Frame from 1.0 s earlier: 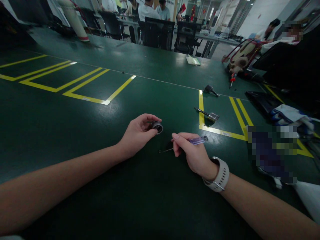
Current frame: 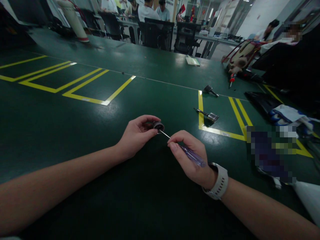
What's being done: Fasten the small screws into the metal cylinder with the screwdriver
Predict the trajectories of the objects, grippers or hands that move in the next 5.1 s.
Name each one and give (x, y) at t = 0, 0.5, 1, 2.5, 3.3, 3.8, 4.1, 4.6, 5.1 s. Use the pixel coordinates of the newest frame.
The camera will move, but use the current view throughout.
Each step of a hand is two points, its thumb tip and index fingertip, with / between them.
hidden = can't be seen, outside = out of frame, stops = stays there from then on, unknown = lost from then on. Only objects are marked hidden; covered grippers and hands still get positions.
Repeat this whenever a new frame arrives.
purple-handled screwdriver: (183, 149) (179, 149) (177, 150) (185, 127) (189, 131) (187, 135) (184, 140) (172, 147) (178, 139)
hollow metal cylinder: (158, 126) (157, 131) (157, 131) (176, 123) (162, 131) (154, 136) (151, 132) (150, 133) (151, 138)
left hand: (161, 131)/(161, 120) (161, 130)/(164, 123) (160, 129)/(165, 123) (164, 142)/(169, 125) (162, 151)/(171, 134) (155, 145)/(162, 135) (159, 140)/(156, 132) (155, 133)/(153, 133) (153, 137)/(155, 138)
right hand: (172, 145)/(169, 148) (169, 146)/(161, 143) (168, 147)/(159, 142) (180, 130)/(179, 124) (179, 127)/(176, 128) (187, 124)/(182, 136) (173, 138)/(174, 139) (165, 150)/(159, 147) (175, 137)/(169, 139)

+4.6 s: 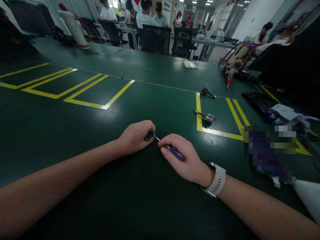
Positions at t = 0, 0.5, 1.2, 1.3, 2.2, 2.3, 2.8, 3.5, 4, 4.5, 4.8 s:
purple-handled screwdriver: (170, 148) (176, 140) (176, 141) (176, 141) (178, 143) (178, 143) (173, 141) (173, 140) (172, 139) (176, 140) (177, 142)
right hand: (163, 151)/(158, 148) (172, 138)/(167, 141) (174, 139)/(170, 143) (174, 138)/(170, 143) (173, 140)/(170, 146) (173, 140)/(169, 145) (168, 143)/(161, 144) (168, 142)/(162, 141) (169, 138)/(165, 139) (175, 136)/(171, 143) (172, 139)/(167, 144)

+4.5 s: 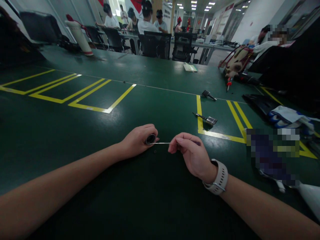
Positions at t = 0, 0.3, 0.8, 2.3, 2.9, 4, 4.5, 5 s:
purple-handled screwdriver: (177, 143) (178, 146) (180, 148) (168, 149) (167, 156) (173, 142) (172, 142) (178, 142)
hollow metal cylinder: (150, 139) (151, 141) (152, 140) (146, 131) (149, 137) (148, 137) (150, 142) (152, 141)
left hand: (157, 140)/(154, 140) (156, 140)/(155, 141) (157, 140)/(155, 140) (157, 133)/(151, 133) (158, 138)/(153, 137) (156, 136)/(152, 139) (156, 139)/(154, 142) (156, 139)/(154, 141)
right hand: (176, 139)/(172, 146) (173, 143)/(168, 148) (176, 142)/(173, 153) (164, 153)/(152, 147) (161, 156)/(155, 156) (169, 140)/(164, 141) (170, 139)/(166, 143) (178, 136)/(175, 143)

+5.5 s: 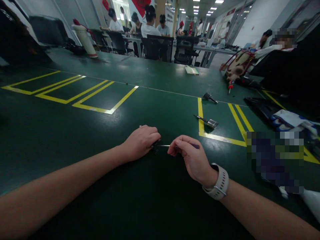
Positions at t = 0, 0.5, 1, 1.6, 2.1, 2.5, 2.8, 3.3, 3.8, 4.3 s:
purple-handled screwdriver: (179, 146) (184, 140) (184, 144) (180, 149) (186, 152) (192, 157) (182, 165) (180, 170) (177, 174) (178, 171)
hollow metal cylinder: (154, 143) (149, 135) (141, 125) (153, 128) (156, 134) (155, 132) (157, 137) (157, 141) stops
small black screw: hidden (157, 151) (157, 151) (157, 151) (168, 157) (165, 137) (159, 139) hidden hidden hidden
left hand: (157, 141)/(156, 143) (157, 137)/(153, 136) (153, 128)/(144, 123) (152, 135)/(157, 121) (155, 138)/(163, 127) (157, 136)/(160, 125) (160, 141)/(164, 131) (163, 141)/(165, 134) stops
right hand: (174, 141)/(171, 149) (182, 135)/(179, 139) (175, 135)/(177, 145) (170, 142)/(168, 152) (172, 145)/(175, 160) (181, 147)/(175, 154) (169, 158)/(165, 160) (167, 162)/(166, 164) stops

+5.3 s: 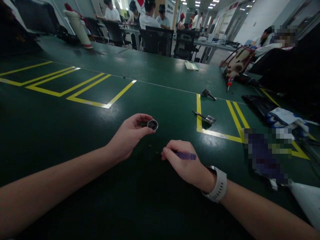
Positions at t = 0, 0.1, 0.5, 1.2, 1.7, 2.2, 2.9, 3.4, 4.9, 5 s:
purple-handled screwdriver: (178, 155) (180, 157) (182, 158) (179, 161) (181, 150) (171, 154) (180, 156) (177, 161) (182, 150) (180, 149)
hollow metal cylinder: (152, 125) (153, 125) (155, 128) (156, 136) (151, 125) (152, 125) (158, 133) (157, 137) (151, 135) (151, 137)
small black screw: (157, 153) (161, 155) (155, 135) hidden hidden hidden hidden hidden hidden hidden
small black screw: (150, 145) (150, 145) (150, 145) (150, 145) (150, 145) (150, 145) (158, 133) hidden hidden hidden
left hand: (157, 129)/(155, 120) (158, 129)/(156, 120) (159, 130)/(158, 123) (161, 135)/(163, 129) (155, 127)/(156, 120) (156, 129)/(156, 119) (161, 135)/(163, 126) (160, 137)/(165, 131) (159, 139)/(155, 137) (159, 140)/(155, 139)
right hand: (163, 149)/(163, 161) (165, 151)/(167, 164) (169, 149)/(163, 152) (165, 152)/(160, 152) (167, 145)/(161, 151) (158, 152)/(156, 158) (169, 148)/(164, 151) (164, 152)/(160, 154) (170, 145)/(170, 145) (168, 147)/(170, 146)

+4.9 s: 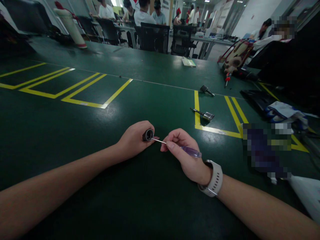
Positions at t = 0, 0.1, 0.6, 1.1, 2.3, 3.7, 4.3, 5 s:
purple-handled screwdriver: (178, 148) (177, 148) (173, 152) (178, 148) (177, 142) (176, 142) (177, 142) (177, 145)
hollow metal cylinder: (148, 135) (148, 136) (150, 142) (150, 143) (149, 142) stops
left hand: (156, 138)/(152, 137) (156, 139)/(152, 138) (152, 141)/(153, 143) (154, 142)/(153, 144) (156, 141)/(154, 144) (152, 140)/(153, 143) stops
right hand: (166, 144)/(167, 144) (164, 146)/(166, 145) (164, 149)/(159, 153) (169, 143)/(164, 150) (172, 137)/(168, 144) (171, 137)/(167, 144) (172, 137)/(169, 145) (170, 141)/(167, 149)

